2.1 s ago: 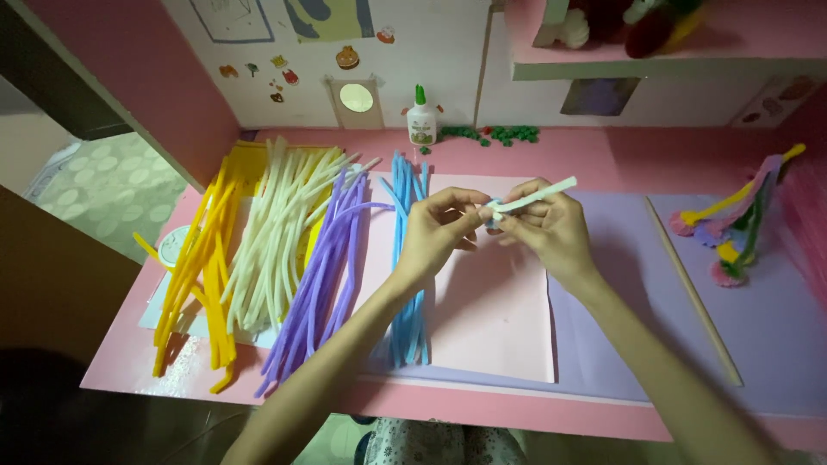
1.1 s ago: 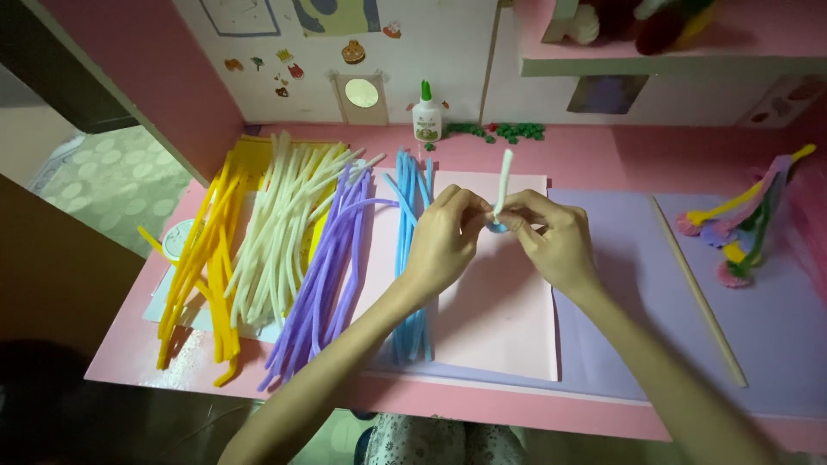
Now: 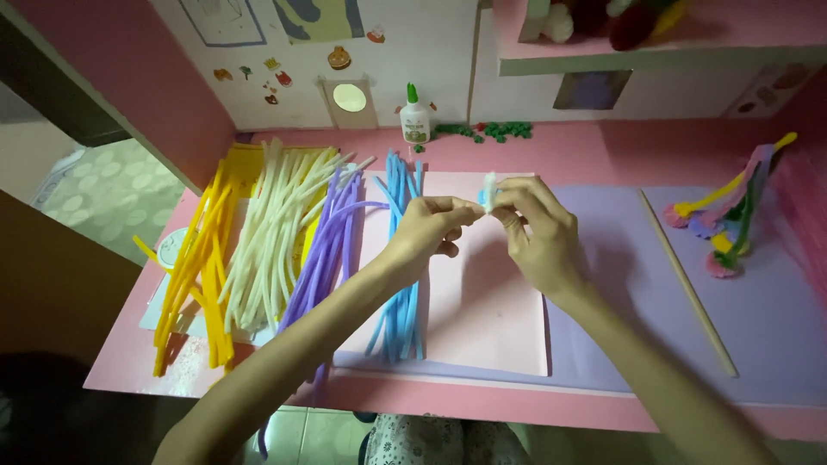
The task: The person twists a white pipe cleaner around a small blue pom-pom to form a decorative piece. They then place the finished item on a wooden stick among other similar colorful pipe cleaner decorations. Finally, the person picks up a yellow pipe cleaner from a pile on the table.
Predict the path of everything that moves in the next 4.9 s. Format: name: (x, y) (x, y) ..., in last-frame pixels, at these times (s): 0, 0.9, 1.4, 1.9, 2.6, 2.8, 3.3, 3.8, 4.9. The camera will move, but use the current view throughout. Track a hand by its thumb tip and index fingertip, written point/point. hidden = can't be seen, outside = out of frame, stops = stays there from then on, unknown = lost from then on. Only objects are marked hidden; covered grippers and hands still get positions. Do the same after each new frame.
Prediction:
blue flower with white pipe cleaner stem: (488, 195) (502, 188) (496, 189) (496, 196) (496, 199) (496, 200) (491, 207) (491, 199) (487, 212)
left hand: (480, 212)/(481, 218) (479, 199)/(476, 200) (481, 195)/(475, 183) (487, 206)/(477, 186) (478, 203)/(473, 186) (482, 201)/(478, 183) (480, 202)/(484, 198) (474, 195)/(472, 181) (477, 203)/(474, 189)

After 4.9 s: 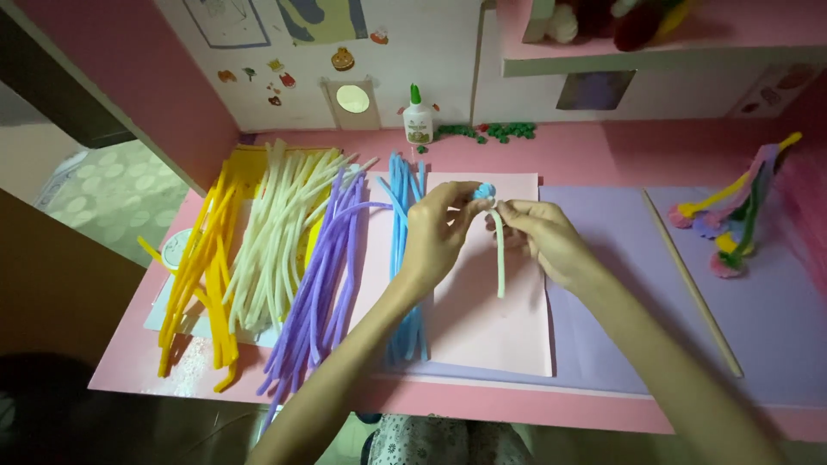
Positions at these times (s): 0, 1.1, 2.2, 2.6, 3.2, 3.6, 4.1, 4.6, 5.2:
blue flower with white pipe cleaner stem: (492, 212) (488, 231) (488, 229) (487, 226) (475, 213) (489, 216) (481, 207) stops
left hand: (482, 203)/(480, 188) (486, 220)/(481, 214) (486, 217)/(482, 211) (484, 213)/(481, 210) (480, 215)/(473, 223) (482, 208)/(480, 202) (479, 206)/(478, 211) (483, 206)/(486, 206) (489, 216)/(490, 209)
right hand: (499, 202)/(487, 217) (492, 233)/(486, 233) (492, 231)/(487, 236) (489, 232)/(485, 233) (494, 231)/(483, 228) (493, 220)/(487, 229) (490, 221)/(488, 220) (490, 217)/(490, 214) (499, 214)/(498, 217)

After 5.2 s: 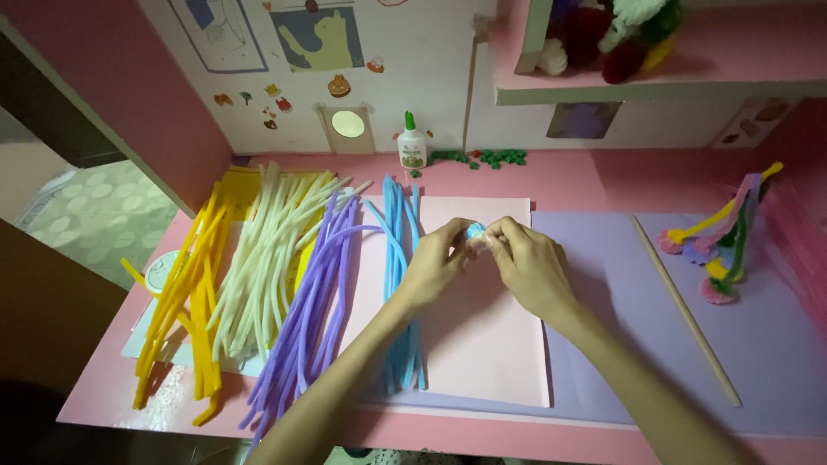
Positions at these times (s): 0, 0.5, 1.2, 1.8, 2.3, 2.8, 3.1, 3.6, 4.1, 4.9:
blue flower with white pipe cleaner stem: (474, 234) (472, 234) (488, 231) (497, 236) (483, 238) (480, 234) (483, 234) (477, 229) stops
left hand: (480, 241)/(481, 234) (480, 231)/(485, 234) (470, 229)/(475, 230) (490, 247)/(494, 240) (474, 238)/(486, 238) (473, 241)/(470, 235) (479, 244)/(471, 242) (474, 234)/(466, 235) (473, 239)/(463, 240) (467, 217)/(472, 207)
right hand: (490, 239)/(490, 242) (490, 237)/(485, 242) (516, 220)/(495, 217) (504, 217)/(494, 219) (482, 246)/(471, 240) (485, 244)/(475, 240) (484, 241)/(475, 231) stops

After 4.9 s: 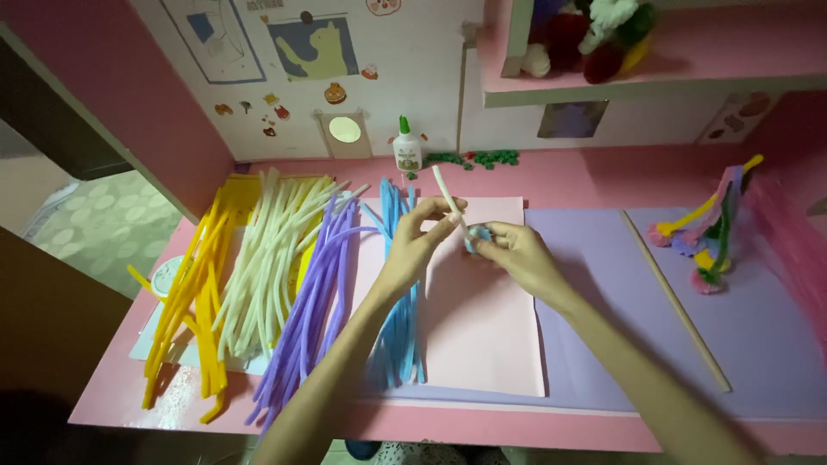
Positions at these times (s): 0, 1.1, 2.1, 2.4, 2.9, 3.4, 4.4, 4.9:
blue flower with white pipe cleaner stem: (468, 230) (464, 239) (466, 235) (469, 235) (469, 233) (484, 235) (468, 255) (468, 265)
left hand: (460, 216)/(465, 207) (477, 226)/(471, 220) (467, 223)/(465, 228) (466, 226)/(465, 231) (468, 231)/(469, 230) (477, 256)/(481, 237) (464, 241)/(467, 238) (462, 225)/(458, 220)
right hand: (474, 244)/(463, 230) (477, 264)/(467, 220) (475, 240)/(474, 228) (478, 241)/(477, 227) (478, 242)/(476, 227) (484, 231)/(480, 226) (469, 264)/(464, 259) (464, 277)/(461, 278)

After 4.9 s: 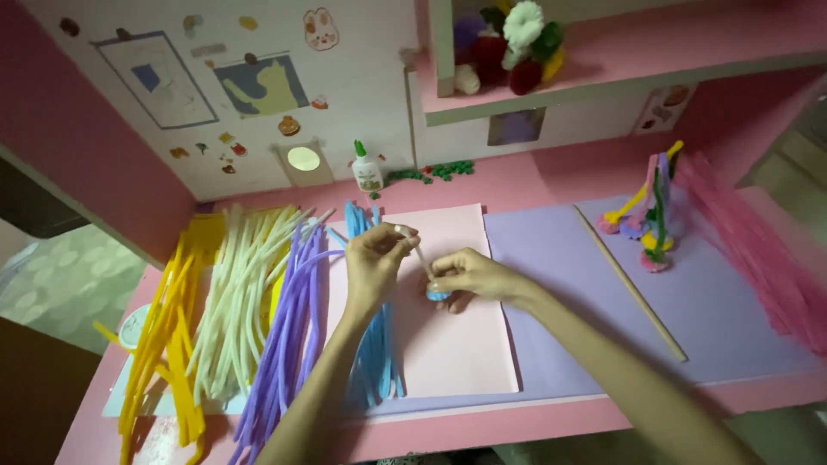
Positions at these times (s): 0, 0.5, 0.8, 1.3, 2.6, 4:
blue flower with white pipe cleaner stem: (430, 276) (434, 276) (474, 261) (726, 227) (674, 254) (673, 253)
pink flower with green pipe cleaner stem: (658, 252) (658, 252) (658, 252) (658, 252) (641, 247) (610, 222)
left hand: (420, 239)/(415, 234) (417, 228)/(413, 233) (443, 217)/(441, 223) (628, 278)/(641, 256) (638, 275)/(631, 253) (632, 237)/(621, 219)
right hand: (428, 288)/(427, 290) (435, 295)/(433, 288) (474, 292)/(467, 265) (693, 254)/(721, 229) (670, 274)/(682, 254) (653, 224)/(654, 211)

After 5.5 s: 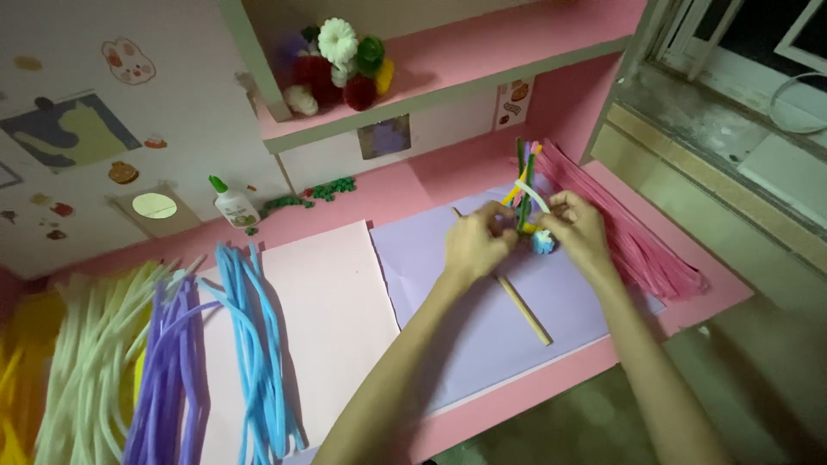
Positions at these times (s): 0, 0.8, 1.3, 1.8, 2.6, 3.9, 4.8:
pink flower with yellow pipe cleaner stem: (516, 189) (498, 190) (492, 190) (494, 192) (488, 191) (495, 200) (495, 200)
left hand: (512, 235)/(510, 218) (485, 221)/(479, 219) (487, 222)/(483, 220) (486, 220)/(484, 217) (489, 222)/(482, 216) (469, 194)/(476, 192) (294, 300)/(288, 286)
right hand: (533, 216)/(540, 209) (548, 200)/(539, 209) (570, 180)/(542, 187) (521, 187)/(507, 181) (527, 206)/(528, 194) (583, 181)/(567, 175) (340, 316)/(336, 304)

